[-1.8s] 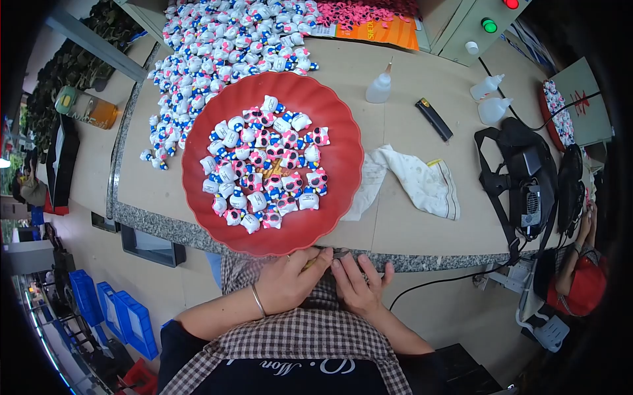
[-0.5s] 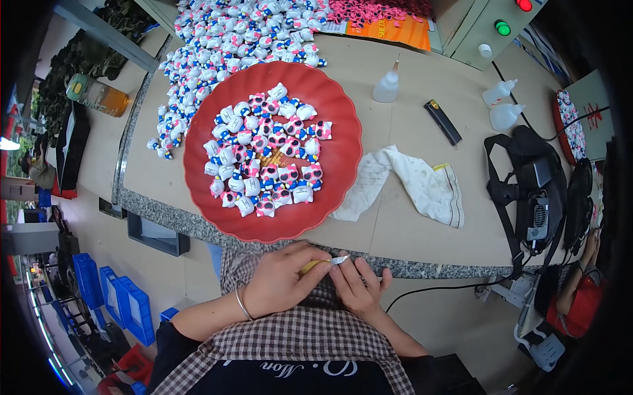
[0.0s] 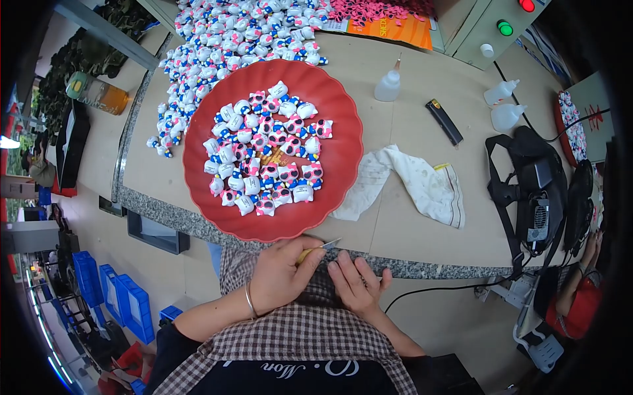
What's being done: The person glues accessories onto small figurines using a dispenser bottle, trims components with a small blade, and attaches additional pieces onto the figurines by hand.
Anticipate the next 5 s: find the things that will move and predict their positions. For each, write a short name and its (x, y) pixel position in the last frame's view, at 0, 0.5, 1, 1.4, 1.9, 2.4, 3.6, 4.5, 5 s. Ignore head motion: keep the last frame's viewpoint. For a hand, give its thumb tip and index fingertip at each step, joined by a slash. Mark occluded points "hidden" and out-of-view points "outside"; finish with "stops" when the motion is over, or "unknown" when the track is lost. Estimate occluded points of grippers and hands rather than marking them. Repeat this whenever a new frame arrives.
yellow-handled craft knife: (313, 252) (322, 261) (321, 259) (320, 260) (316, 261) (315, 260) (321, 265) (302, 248) (321, 270)
left hand: (319, 255)/(316, 248) (329, 265)/(326, 258) (329, 261)/(324, 256) (326, 260)/(323, 256) (325, 263)/(323, 257) (323, 260)/(324, 256) (329, 267)/(328, 265) (318, 246)/(319, 249) (331, 270)/(327, 268)

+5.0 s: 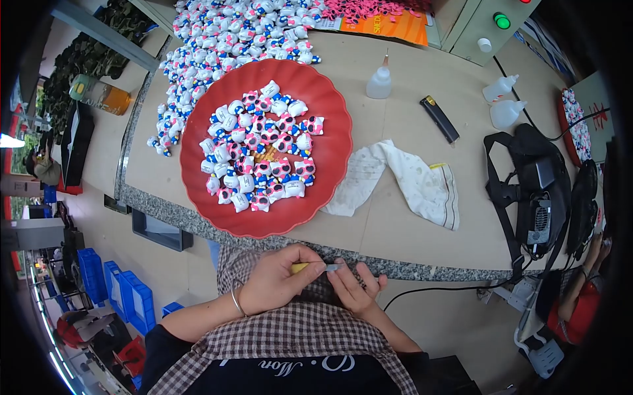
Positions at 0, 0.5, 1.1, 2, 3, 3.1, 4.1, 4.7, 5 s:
yellow-handled craft knife: (310, 268) (314, 264) (312, 265) (307, 264) (305, 248) (312, 252) (326, 268) stops
left hand: (320, 268)/(317, 266) (323, 263)/(320, 260) (322, 263)/(320, 263) (319, 261)/(318, 261) (307, 247)/(306, 263) (315, 253)/(311, 267) (325, 261)/(323, 276) stops

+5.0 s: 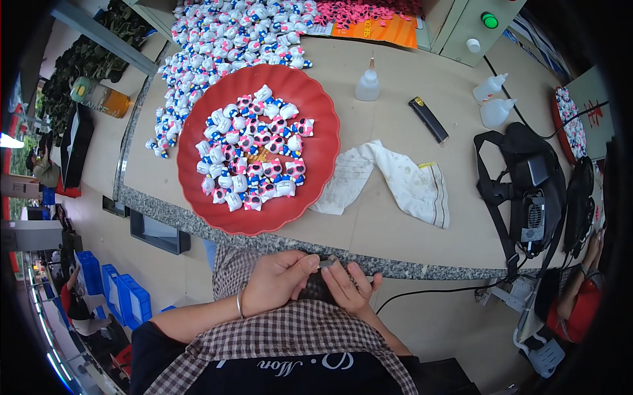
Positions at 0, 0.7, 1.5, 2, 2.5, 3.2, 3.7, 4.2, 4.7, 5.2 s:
yellow-handled craft knife: (315, 265) (319, 267) (322, 270) (321, 264) (318, 264) (294, 237) (320, 269) (321, 264) stops
left hand: (314, 259)/(315, 273) (313, 267)/(314, 269) (322, 270)/(316, 274) (320, 260)/(317, 271) (318, 258)/(317, 272) (291, 242)/(296, 254) (317, 268)/(314, 274) (320, 257)/(317, 272) (317, 257)/(315, 271) (314, 257)/(315, 271)

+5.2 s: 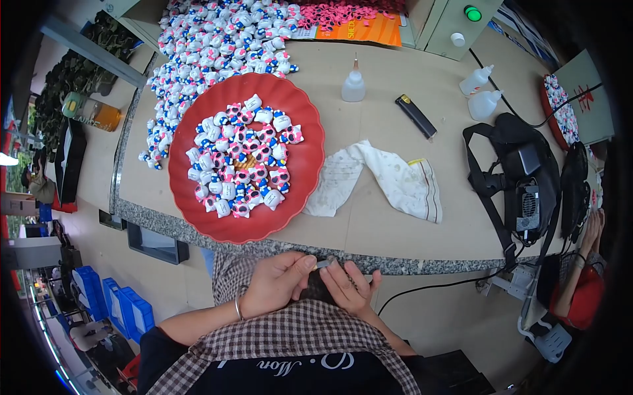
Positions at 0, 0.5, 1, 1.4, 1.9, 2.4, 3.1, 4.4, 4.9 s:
yellow-handled craft knife: (314, 266) (296, 248) (298, 267) (212, 244) (165, 197) (139, 125) outside stops
needle-tip glue bottle: (353, 86) (353, 86) (353, 86) (353, 86) (353, 86) (353, 86) (353, 86) (382, 79) (244, 73)
handful of white cat figurines: hidden hidden hidden hidden hidden hidden hidden (123, 157) (223, 117)
left hand: (310, 259)/(312, 272) (288, 245)/(296, 258) (285, 266)/(293, 271) (191, 243)/(206, 244) (140, 189)/(155, 193) (109, 121)/(121, 117) unknown
right hand: (328, 279)/(322, 269) (328, 278)/(323, 269) (330, 280)/(325, 267) (368, 250)/(377, 247) (405, 189)/(400, 171) (389, 111)/(384, 104) (397, 109)/(395, 103) (373, 68)/(384, 64) (231, 90)/(243, 54)

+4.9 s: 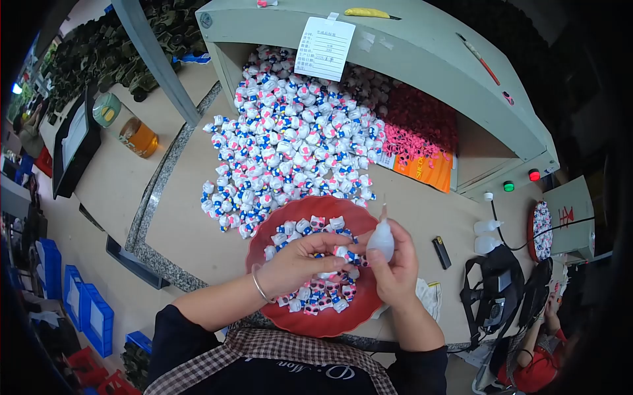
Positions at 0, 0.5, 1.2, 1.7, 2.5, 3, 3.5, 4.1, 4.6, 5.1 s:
needle-tip glue bottle: (381, 240) (413, 245) (388, 257) (386, 256) (384, 256) (380, 259) (382, 259) (422, 241) (418, 249) (418, 249)
handful of white cat figurines: (342, 257) (321, 239) (322, 241) stops
left hand: (338, 260)/(349, 243) (321, 238)/(331, 217) (320, 240)/(328, 220) (320, 241)/(329, 222) (319, 241)/(330, 224) (321, 243)/(333, 225) (320, 242)/(329, 223) stops
right hand: (371, 253)/(382, 220) (418, 252)/(415, 232) (388, 262)/(394, 248) (384, 260)/(392, 248) (382, 261)/(388, 249) (375, 263)/(385, 252) (378, 263)/(389, 252) (410, 249)/(421, 234) (444, 259)/(454, 244) (456, 252)/(446, 264)

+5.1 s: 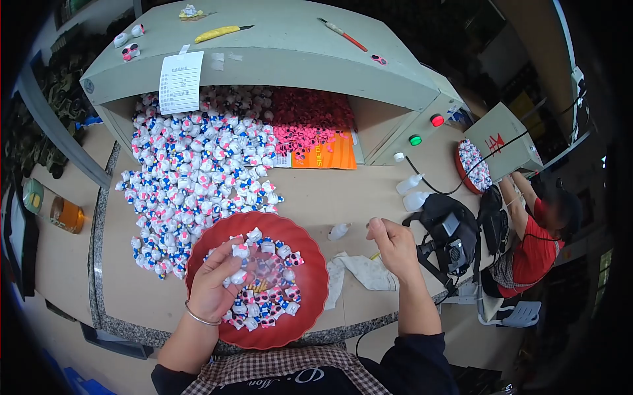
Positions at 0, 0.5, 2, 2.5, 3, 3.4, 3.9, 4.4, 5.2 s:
needle-tip glue bottle: (338, 232) (338, 232) (338, 232) (338, 232) (339, 229) (347, 229) (300, 250) stops
right hand: (374, 220)/(373, 235) (369, 219)/(367, 237) (369, 218)/(367, 237) (372, 220)/(374, 221) (335, 241)/(338, 216) (348, 236)/(344, 210) (301, 257)/(305, 241) stops

